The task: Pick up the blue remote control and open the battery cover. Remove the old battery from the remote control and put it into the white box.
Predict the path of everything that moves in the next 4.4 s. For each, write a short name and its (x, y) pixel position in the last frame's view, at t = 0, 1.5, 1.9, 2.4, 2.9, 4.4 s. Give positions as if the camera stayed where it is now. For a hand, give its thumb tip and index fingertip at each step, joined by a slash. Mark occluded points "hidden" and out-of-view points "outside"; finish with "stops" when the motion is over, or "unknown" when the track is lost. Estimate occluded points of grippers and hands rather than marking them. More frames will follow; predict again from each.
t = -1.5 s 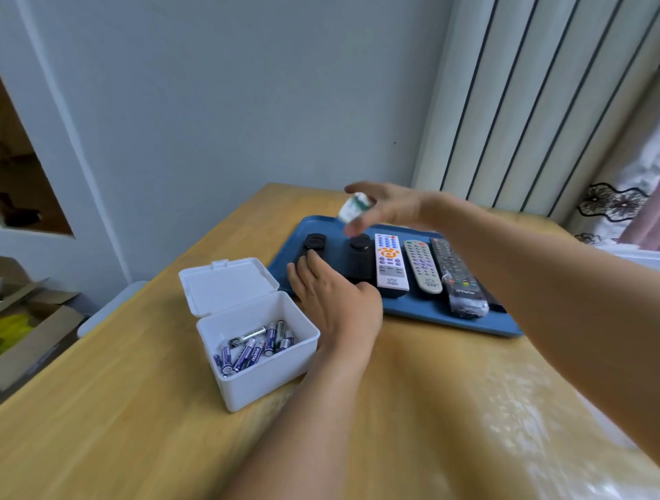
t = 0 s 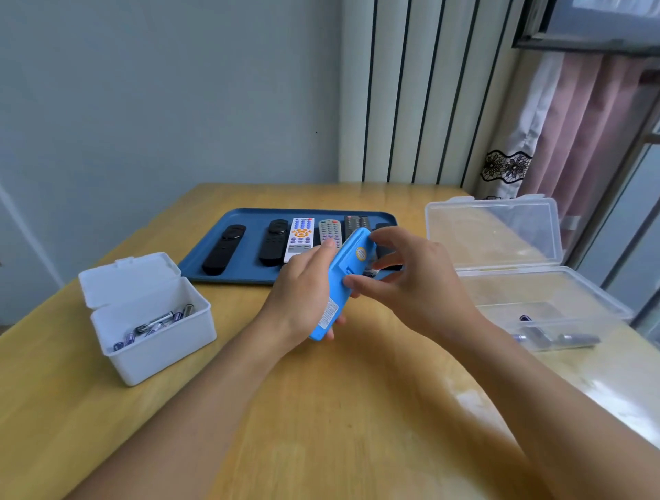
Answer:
blue remote control with white face: (340, 283) (324, 275) (330, 289) (342, 293) (347, 297) (316, 299)
blue battery cover: (359, 256) (348, 319) (363, 362) stops
purple and silver battery: hidden (338, 248) (348, 258) (359, 259) (363, 267) hidden
purple and silver battery: hidden (333, 245) (342, 256) (354, 257) (359, 266) hidden
left hand: (332, 239)/(355, 267) (322, 252)/(336, 258) (329, 261)/(343, 272) (349, 257)/(369, 264) (352, 260)/(366, 267) (326, 264)/(327, 276)
right hand: (344, 278)/(367, 234) (361, 315)/(359, 315) (349, 287)/(350, 278) (361, 264)/(364, 250) (384, 254)/(363, 251) (330, 245)/(336, 253)

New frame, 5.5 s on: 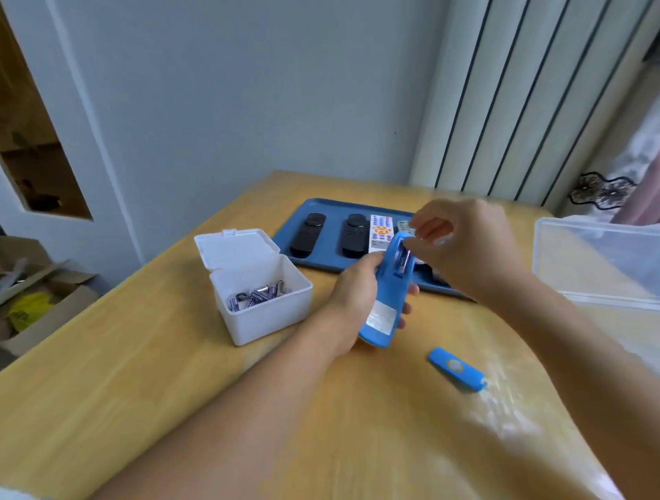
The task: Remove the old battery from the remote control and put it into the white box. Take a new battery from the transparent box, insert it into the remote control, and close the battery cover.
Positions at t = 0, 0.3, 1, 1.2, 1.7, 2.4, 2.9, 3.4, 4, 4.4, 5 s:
blue remote control with white face: (390, 289) (405, 289) (407, 297) (405, 298) (408, 291) (397, 287) (317, 219) (253, 213) (510, 296) (496, 305) (499, 309)
purple and silver battery: (401, 260) (426, 262) (428, 264) (429, 264) (431, 266) (418, 259) (368, 252) hidden hidden hidden hidden
left hand: (387, 256)/(414, 273) (410, 259)/(428, 257) (420, 270)/(437, 265) (420, 271)/(438, 272) (418, 262)/(439, 268) (400, 256)/(422, 261) (315, 188)/(332, 195) (247, 178)/(267, 183) (525, 269)/(533, 280) (516, 281)/(524, 288) (537, 296)/(525, 291)
right hand: (411, 241)/(411, 232) (433, 275)/(444, 270) (426, 287)/(431, 278) (425, 287)/(435, 282) (431, 282)/(440, 289) (431, 278)/(414, 268) (381, 241)/(377, 248) (334, 250)/(324, 249) (627, 346)/(624, 332) (624, 381)/(600, 361) (576, 368)/(570, 358)

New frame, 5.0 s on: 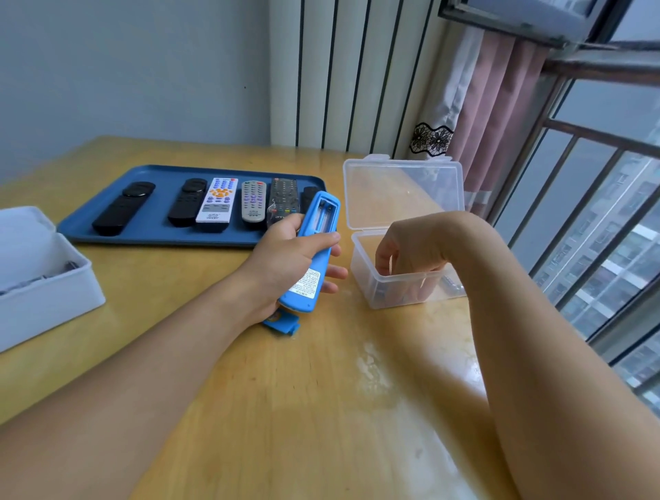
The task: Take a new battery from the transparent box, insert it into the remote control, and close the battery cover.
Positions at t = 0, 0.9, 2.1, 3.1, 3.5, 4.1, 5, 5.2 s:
blue remote control with white face: (312, 253) (295, 239) (226, 233) (259, 252) (258, 256) (234, 258) (241, 250) (248, 252)
purple and silver battery: hidden (358, 186) (272, 204) (267, 218) (264, 222) (239, 226) (243, 204) (249, 204)
purple and silver battery: hidden (352, 201) (256, 231) (292, 247) (292, 246) (282, 229) (265, 200) (267, 207)
left hand: (339, 234)/(334, 231) (321, 219)/(318, 214) (257, 219)/(249, 199) (294, 251)/(284, 223) (292, 251)/(283, 228) (264, 253)/(261, 228) (258, 205)/(266, 220) (257, 209)/(270, 221)
right hand: (384, 291)/(380, 283) (359, 202)/(344, 207) (271, 210)/(258, 209) (277, 200)/(293, 204) (270, 206)/(276, 199) (241, 226)/(238, 209) (252, 222)/(265, 183) (260, 223)/(274, 202)

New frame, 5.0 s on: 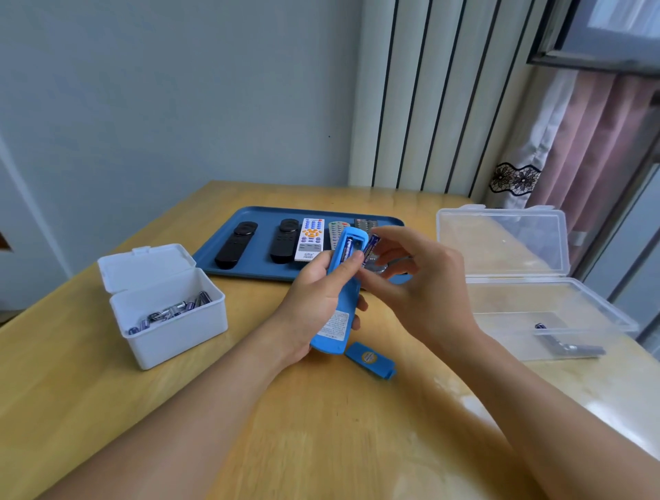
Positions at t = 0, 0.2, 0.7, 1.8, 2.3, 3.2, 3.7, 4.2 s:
blue remote control with white face: (343, 292) (350, 294) (346, 291) (328, 291) (358, 299) (361, 297) (364, 302) (287, 208)
blue battery cover: (370, 360) (370, 360) (370, 360) (377, 339) (369, 266) (373, 262) (373, 261) hidden
purple and silver battery: (348, 250) (353, 251) (351, 248) (332, 253) hidden hidden hidden hidden
purple and silver battery: (369, 248) (370, 254) (358, 251) (339, 254) hidden hidden hidden hidden
left hand: (363, 253)/(365, 265) (361, 255)/(369, 266) (356, 257)/(364, 263) (334, 266)/(344, 265) (364, 257)/(369, 273) (384, 277)/(375, 261) (371, 266)/(379, 272) (272, 209)/(272, 201)
right hand: (357, 268)/(370, 233) (363, 268)/(376, 250) (362, 265)/(355, 268) (372, 344)/(374, 337) (373, 260)/(378, 262) (374, 254)/(368, 264) (377, 250)/(370, 246) (306, 232)/(307, 218)

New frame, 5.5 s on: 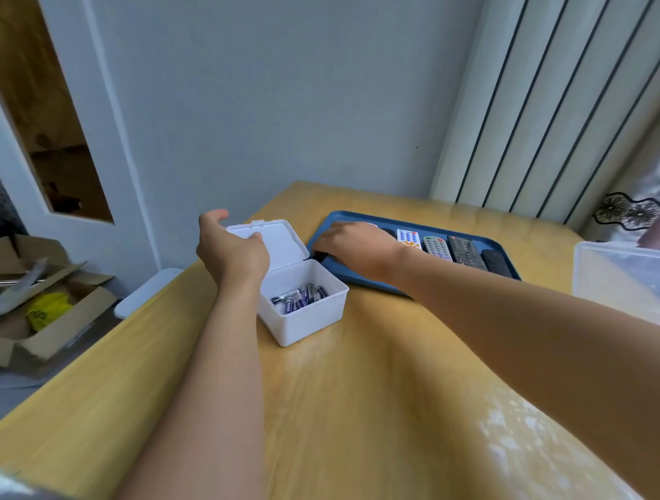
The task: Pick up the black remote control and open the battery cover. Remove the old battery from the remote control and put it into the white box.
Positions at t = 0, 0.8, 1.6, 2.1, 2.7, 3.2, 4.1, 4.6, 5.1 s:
black remote control: (321, 250) (507, 320) (501, 311) (496, 311) (492, 308) (479, 314) (493, 318) (485, 303) (467, 311)
black battery cover: hidden (498, 299) (495, 296) (489, 296) (504, 289) (507, 366) (509, 407) stops
left hand: (249, 239)/(222, 215) (494, 313)/(506, 307) (480, 306)/(497, 299) (478, 304)/(487, 303) (486, 303)/(480, 303) (452, 287)/(468, 303) (479, 291)/(481, 304) (473, 288)/(462, 297) (462, 285)/(456, 295)
right hand: (339, 248)/(320, 252) (479, 290)/(489, 258) (474, 284)/(493, 264) (474, 284)/(487, 261) (498, 272)/(515, 263) (502, 330)/(492, 316) (497, 271)/(484, 266) (490, 270)/(478, 268) (479, 260)/(485, 274)

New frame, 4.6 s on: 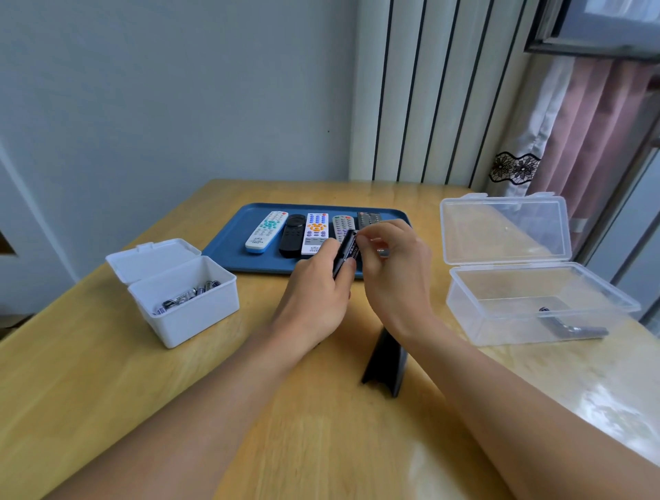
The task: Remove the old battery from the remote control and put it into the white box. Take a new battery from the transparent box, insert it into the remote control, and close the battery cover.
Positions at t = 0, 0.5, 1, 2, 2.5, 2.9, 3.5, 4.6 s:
black remote control: (341, 268) (332, 278) (302, 293) (324, 286) (322, 290) (323, 288) (260, 226) (383, 290)
purple and silver battery: (354, 247) (348, 247) (237, 243) hidden hidden hidden hidden hidden
purple and silver battery: (348, 244) (341, 246) (341, 249) (340, 255) (340, 262) (338, 268) (327, 229) hidden
left hand: (351, 256)/(344, 267) (344, 256)/(341, 266) (301, 260)/(311, 269) (325, 255)/(340, 271) (327, 258)/(334, 281) (326, 256)/(333, 281) (250, 196)/(265, 220) (413, 267)/(405, 274)
right hand: (365, 237)/(355, 237) (355, 230)/(362, 242) (240, 229)/(248, 229) (343, 264)/(349, 266) (336, 272)/(349, 272) (339, 276)/(344, 272) (334, 235)/(324, 236) (539, 307)/(556, 303)

